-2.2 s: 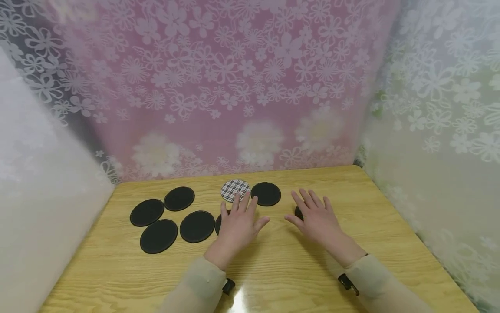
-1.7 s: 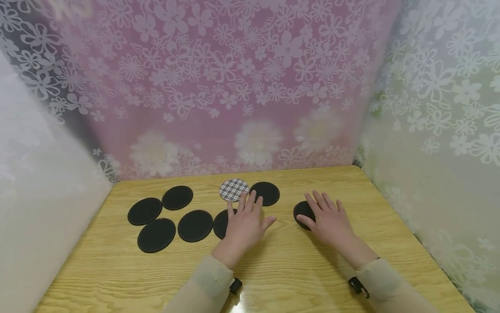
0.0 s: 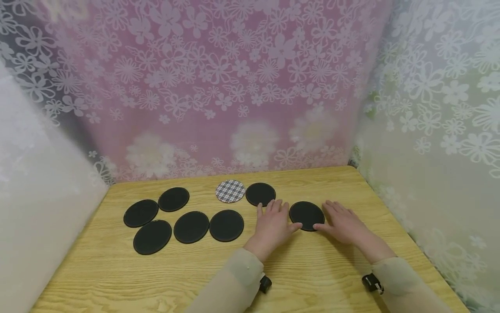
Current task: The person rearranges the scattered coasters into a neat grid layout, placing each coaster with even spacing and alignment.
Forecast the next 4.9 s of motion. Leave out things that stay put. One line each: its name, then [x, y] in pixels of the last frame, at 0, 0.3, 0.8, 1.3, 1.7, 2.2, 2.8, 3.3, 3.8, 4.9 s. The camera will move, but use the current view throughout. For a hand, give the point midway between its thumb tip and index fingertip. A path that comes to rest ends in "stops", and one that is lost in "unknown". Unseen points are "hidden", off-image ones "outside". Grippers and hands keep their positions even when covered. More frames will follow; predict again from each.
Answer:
black round coaster: [306, 216] [306, 216] [306, 216] [307, 216] [303, 218] [297, 218] stops
left hand: [299, 213] [300, 216] [300, 220] [299, 221] [296, 222] [290, 223] [288, 224] [288, 223] [275, 206] [262, 200]
right hand: [323, 215] [324, 219] [322, 220] [322, 220] [319, 221] [312, 223] [311, 223] [312, 220] [308, 206] unknown

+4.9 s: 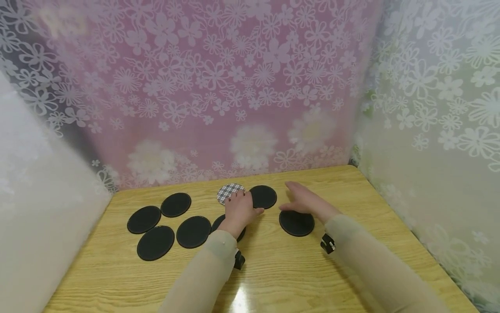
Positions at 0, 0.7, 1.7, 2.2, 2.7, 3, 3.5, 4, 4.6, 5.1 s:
black round coaster: [262, 197] [262, 197] [263, 197] [264, 196] [266, 196] [269, 193] [279, 189] [286, 189] [289, 191] [289, 193]
left hand: [262, 202] [261, 206] [260, 205] [260, 204] [262, 204] [265, 201] [274, 194] [280, 193] [283, 195] [283, 196]

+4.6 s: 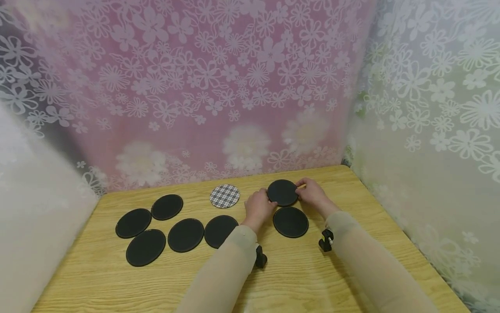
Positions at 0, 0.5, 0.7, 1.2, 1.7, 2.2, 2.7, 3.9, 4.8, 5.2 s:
left hand: [277, 196] [277, 198] [277, 198] [276, 198] [276, 198] [273, 195] [257, 198] [224, 221] [217, 230] [217, 233]
right hand: [301, 188] [301, 191] [301, 192] [299, 193] [298, 192] [298, 191] [289, 190] [246, 217] [237, 227] [238, 231]

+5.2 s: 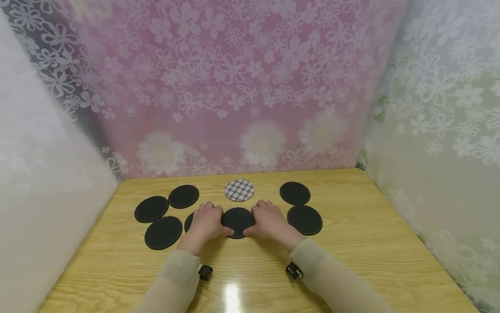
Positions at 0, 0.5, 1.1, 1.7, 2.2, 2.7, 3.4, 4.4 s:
black round coaster: [237, 223] [238, 221] [241, 217] [251, 214] [264, 212] [267, 215] [269, 217] [270, 220]
left hand: [233, 225] [233, 220] [236, 215] [246, 214] [259, 213] [261, 217] [264, 219] [265, 223]
right hand: [254, 225] [254, 225] [256, 216] [268, 211] [281, 207] [284, 210] [286, 213] [287, 215]

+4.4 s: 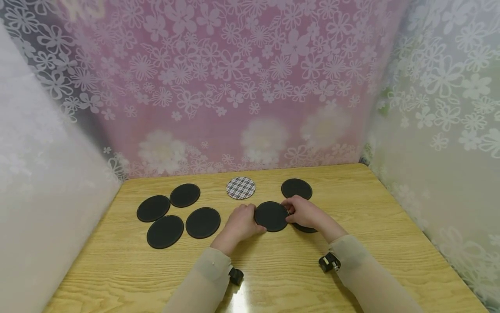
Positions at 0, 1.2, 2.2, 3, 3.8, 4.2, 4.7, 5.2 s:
plaid round coaster: [241, 188] [241, 188] [241, 188] [241, 189] [241, 188] [242, 188] [245, 182] [255, 181]
left hand: [266, 220] [253, 199] [236, 185] [236, 189] [237, 191] [237, 190] [238, 184] [247, 183]
right hand: [289, 212] [280, 194] [260, 186] [258, 193] [257, 195] [258, 191] [262, 183] [270, 182]

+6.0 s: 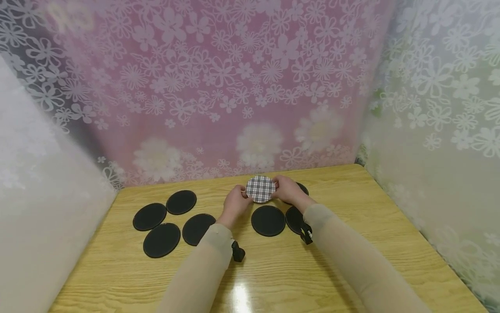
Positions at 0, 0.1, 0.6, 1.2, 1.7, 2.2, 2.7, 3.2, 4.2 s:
left hand: [254, 193] [254, 194] [255, 196] [256, 197] [257, 197] [257, 197] [257, 197] [251, 192] [216, 204]
right hand: [276, 187] [276, 188] [280, 194] [281, 194] [284, 192] [283, 192] [280, 195] [274, 188] [243, 200]

